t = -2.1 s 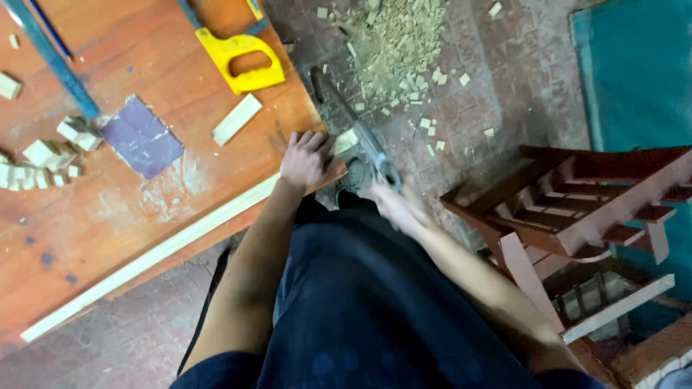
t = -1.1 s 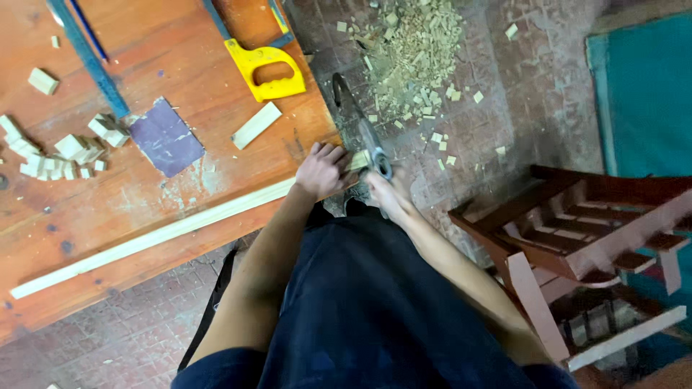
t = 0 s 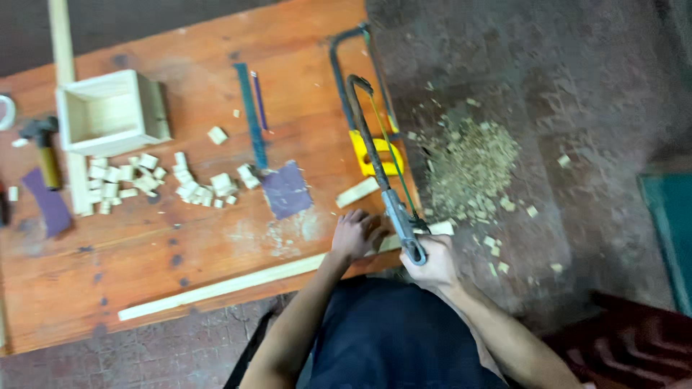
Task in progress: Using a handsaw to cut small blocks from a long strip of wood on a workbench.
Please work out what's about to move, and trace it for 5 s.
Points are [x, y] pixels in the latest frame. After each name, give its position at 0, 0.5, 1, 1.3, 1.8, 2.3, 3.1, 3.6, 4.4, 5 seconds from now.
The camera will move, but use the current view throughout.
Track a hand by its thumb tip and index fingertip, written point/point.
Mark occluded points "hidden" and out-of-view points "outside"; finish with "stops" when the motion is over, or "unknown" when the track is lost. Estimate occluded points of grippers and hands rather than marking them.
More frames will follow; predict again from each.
grey-handled hacksaw: [387, 168] [311, 122] [304, 112] [302, 110] [306, 132] stops
yellow-handled hacksaw: [364, 103] [364, 103] [364, 103] [364, 103] [367, 99] [368, 111] [479, 153] [475, 224] [478, 241] [477, 242]
left hand: [382, 230]/[377, 221] [339, 218]/[328, 199] [334, 210]/[325, 192] [331, 206]/[325, 190] [345, 205]/[346, 196] [378, 202]/[378, 196] [435, 239]/[431, 223] [443, 241]/[432, 228] [445, 248]/[434, 230] [440, 242]/[431, 229]
right hand: [403, 248]/[419, 258] [320, 185]/[327, 186] [306, 181]/[310, 170] [299, 185]/[308, 169] [364, 166]/[371, 159] [380, 182]/[373, 167] [494, 199]/[500, 209] [495, 285]/[496, 299] [511, 309]/[516, 319] [502, 301]/[508, 315]

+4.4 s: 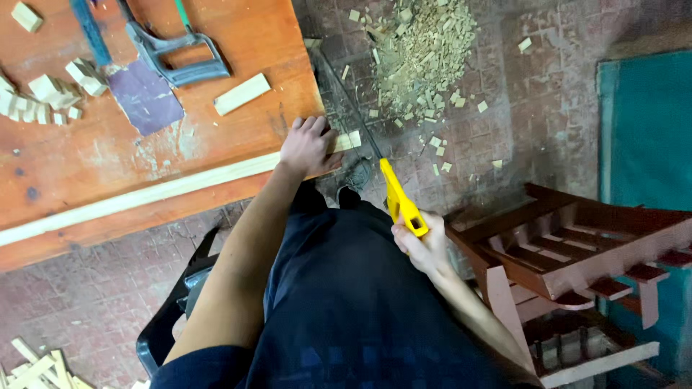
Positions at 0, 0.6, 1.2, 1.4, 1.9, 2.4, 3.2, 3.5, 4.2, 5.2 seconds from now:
yellow-handled hacksaw: [373, 149] [361, 150] [349, 114] [346, 97] [357, 115] [353, 108] [362, 132] [356, 124] [366, 151] [371, 165]
left hand: [344, 158]/[332, 137] [339, 152]/[328, 136] stops
right hand: [393, 225]/[397, 235] [374, 221]/[378, 236] [355, 166]/[364, 189] [348, 148]/[354, 168] [355, 174]/[361, 191] [358, 179]/[366, 192] [381, 200]/[380, 232] [374, 196]/[367, 220] [386, 215]/[380, 249] [388, 233]/[389, 263]

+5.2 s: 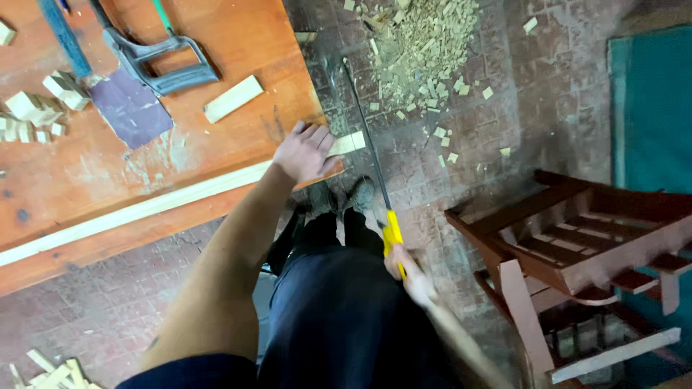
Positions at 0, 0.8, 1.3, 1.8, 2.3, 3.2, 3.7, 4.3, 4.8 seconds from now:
yellow-handled hacksaw: [376, 171] [356, 120] [355, 118] [350, 119] [359, 123] [353, 101] [349, 107] [358, 133] [365, 143]
right hand: [399, 243]/[401, 275] [379, 201]/[379, 233] [376, 200]/[378, 235] [372, 199]/[374, 231] [382, 206]/[381, 240] [365, 162]/[364, 205] [365, 172]/[365, 214] [366, 187]/[377, 230] [377, 197]/[381, 233]

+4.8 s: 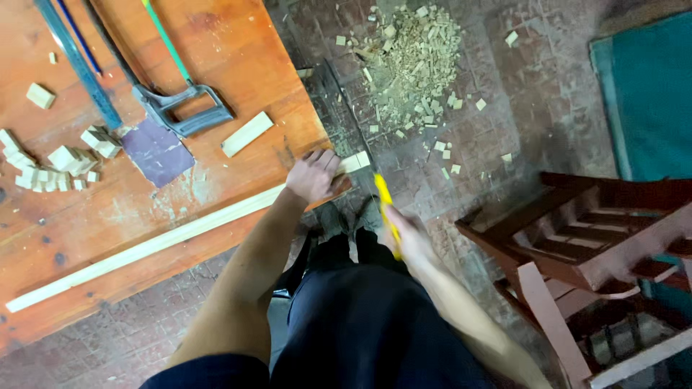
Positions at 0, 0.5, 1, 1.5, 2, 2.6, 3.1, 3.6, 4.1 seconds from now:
yellow-handled hacksaw: [368, 157] [369, 160] [371, 169] [374, 171] [372, 169] [376, 169] [381, 171] [350, 121] [353, 123]
right hand: [384, 205]/[391, 238] [386, 206]/[394, 245] [389, 214]/[398, 258] [389, 211]/[397, 253] [387, 199]/[397, 240] [389, 193]/[402, 239] [383, 246]/[393, 244] [343, 150]/[354, 152] [355, 167]/[364, 159]

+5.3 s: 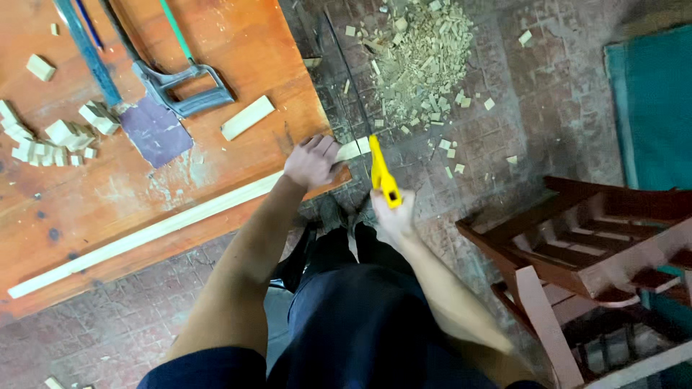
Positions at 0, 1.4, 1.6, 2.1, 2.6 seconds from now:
yellow-handled hacksaw: [363, 117] [360, 110] [359, 151] [411, 104] [242, 27]
long pale wood strip: [190, 217] [195, 222] [201, 220] [194, 222] [165, 221]
right hand: [376, 189]/[380, 209] [368, 191]/[375, 205] [371, 201]/[374, 215] [405, 187]/[412, 195] [281, 118]/[292, 117]

